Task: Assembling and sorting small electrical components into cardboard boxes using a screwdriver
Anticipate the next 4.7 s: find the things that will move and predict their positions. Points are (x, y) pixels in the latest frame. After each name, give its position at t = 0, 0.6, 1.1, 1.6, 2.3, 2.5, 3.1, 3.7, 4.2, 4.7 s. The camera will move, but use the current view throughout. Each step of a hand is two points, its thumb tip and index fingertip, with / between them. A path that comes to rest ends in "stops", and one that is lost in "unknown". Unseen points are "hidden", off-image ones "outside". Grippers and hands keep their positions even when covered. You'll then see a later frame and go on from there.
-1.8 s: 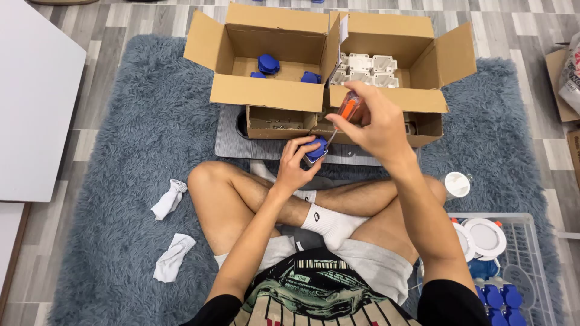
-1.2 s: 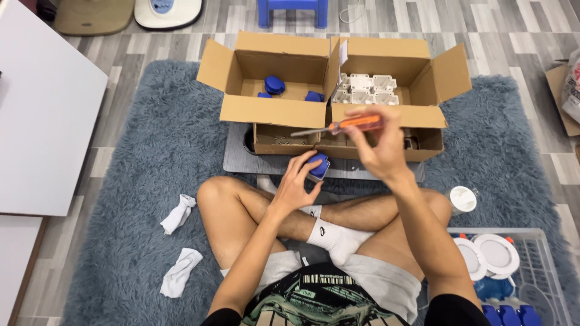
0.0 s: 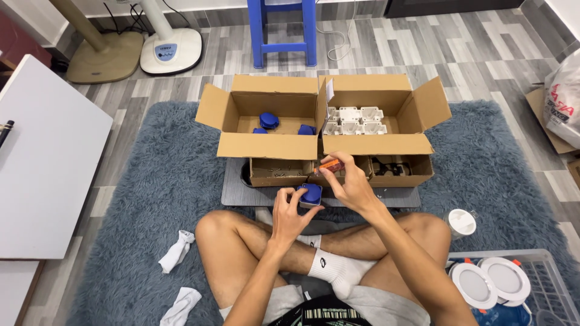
orange-handled screwdriver: (324, 168) (339, 164) (344, 162) (351, 164) (352, 165) (351, 165) (354, 150) (327, 150) (325, 154) (314, 161)
small metal screw: hidden (283, 173) (281, 172) (284, 172) (281, 171) (281, 174) (317, 177) hidden hidden hidden
left hand: (321, 206)/(306, 192) (287, 177)/(277, 164) (283, 173)/(287, 168) (279, 173)/(282, 171) (278, 174)/(275, 170) (279, 176)/(276, 172) (312, 198)/(302, 179) (318, 198)/(309, 186) (318, 203)/(308, 190) (318, 207)/(308, 194)
right hand: (323, 169)/(331, 154) (353, 162)/(367, 146) (361, 158)/(375, 145) (370, 160)/(384, 147) (377, 162)/(391, 151) (371, 162)/(388, 152) (362, 141)/(378, 118) (332, 155)/(328, 123) (306, 148)/(321, 119) (311, 163)/(304, 132)

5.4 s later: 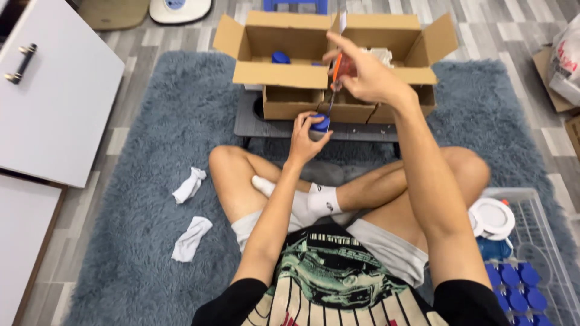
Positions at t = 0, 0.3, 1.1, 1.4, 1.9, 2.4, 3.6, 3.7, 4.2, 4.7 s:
orange-handled screwdriver: (337, 80) (334, 75) (336, 69) (337, 66) (335, 70) (337, 65) (336, 70) (336, 69) stops
right hand: (350, 81)/(329, 34) (332, 78)/(327, 42) (336, 70)/(328, 32) (319, 62)/(329, 31) (334, 70)/(325, 34) (335, 65)/(330, 23) (338, 72)/(328, 26) (331, 71)/(326, 31) (336, 67)/(329, 26) (324, 64)/(333, 33)

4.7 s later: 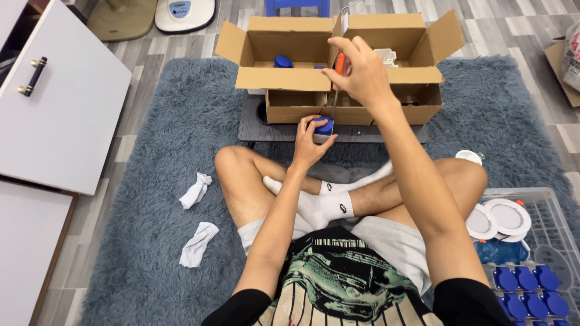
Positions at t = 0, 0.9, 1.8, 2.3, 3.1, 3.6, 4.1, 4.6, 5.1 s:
orange-handled screwdriver: (340, 72) (340, 72) (348, 80) (353, 72) (329, 98) (348, 93) (363, 96) (366, 101) (369, 102)
small metal screw: hidden hidden hidden hidden hidden hidden (298, 115) (299, 120) (303, 131)
left hand: (335, 136)/(324, 123) (331, 139)/(325, 123) (330, 140)/(325, 122) (330, 139)/(326, 123) (324, 131)/(319, 119) (296, 116)/(287, 102) (300, 122)/(300, 110) (294, 123)/(297, 119) (300, 132)/(302, 129)
right hand: (325, 71)/(332, 40) (327, 71)/(334, 40) (337, 80)/(347, 60) (354, 63)/(373, 37) (326, 101)/(335, 88) (359, 92)/(374, 80) (384, 92)/(401, 81) (388, 95)/(405, 84) (387, 99)/(406, 85)

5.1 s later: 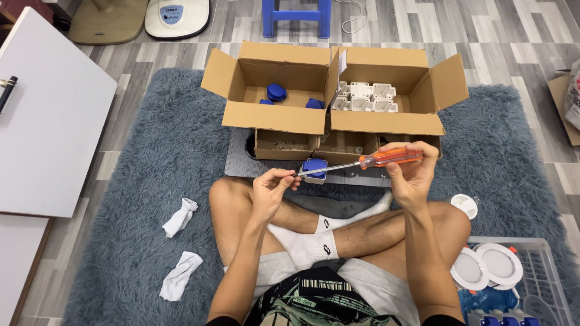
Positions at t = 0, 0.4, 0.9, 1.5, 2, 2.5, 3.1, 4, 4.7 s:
orange-handled screwdriver: (367, 162) (350, 168) (323, 175) (275, 164) (279, 159) (286, 148) (293, 153) (308, 152) (303, 156)
left hand: (292, 177)/(294, 173) (318, 191)/(312, 166) (319, 186)/(323, 166) (278, 168)/(251, 142) (281, 163)/(252, 139) (290, 153)/(265, 131) (300, 157)/(280, 132) (310, 158)/(310, 136) (313, 160)/(304, 137)
right hand: (387, 162)/(409, 149) (362, 163)/(384, 134) (313, 186)/(326, 158) (316, 180)/(321, 163) (316, 180)/(319, 167) (316, 181)/(321, 165) (315, 181)/(319, 167) stops

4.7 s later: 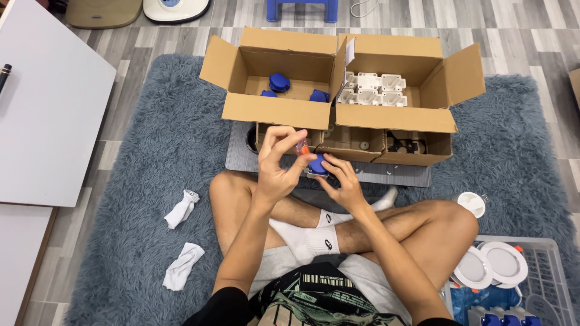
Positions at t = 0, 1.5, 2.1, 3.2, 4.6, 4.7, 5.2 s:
orange-handled screwdriver: (304, 150) (303, 149) (302, 145) (302, 147) (262, 135) (265, 135) (278, 132)
left hand: (314, 155)/(305, 130) (309, 153)/(306, 128) (304, 149)/(306, 126) (306, 152)/(304, 127) (263, 135)/(231, 123) (268, 135)/(241, 121) (284, 133)/(265, 119)

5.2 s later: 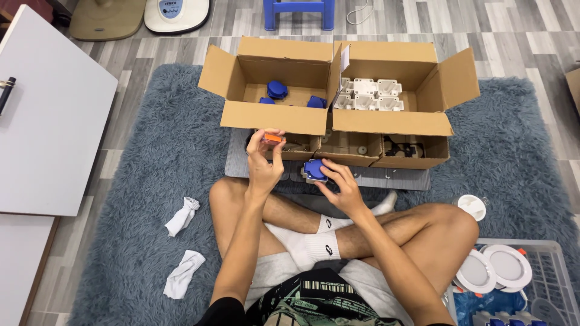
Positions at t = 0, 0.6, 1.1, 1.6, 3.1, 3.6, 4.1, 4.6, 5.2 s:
orange-handled screwdriver: (276, 140) (277, 141) (267, 143) (242, 162) (218, 171) (229, 174) (244, 179) (240, 179) (237, 177)
small metal screw: hidden hidden hidden (311, 155) (287, 162) (300, 170) (316, 178) (314, 184) (311, 185)
left hand: (282, 142)/(263, 128) (282, 144)/(262, 128) (268, 142)/(238, 133) (236, 164)/(180, 162) (210, 172)/(152, 175) (223, 176)/(166, 175) (238, 179)/(184, 172) (234, 178)/(181, 171) (230, 178)/(176, 172)
right hand: (316, 180)/(320, 167) (316, 180)/(320, 166) (317, 181)/(320, 167) (317, 179)/(321, 161) (301, 136)/(295, 133) (323, 160)/(322, 156) (324, 179)/(326, 174) (319, 187)/(324, 185) (313, 186)/(315, 168)

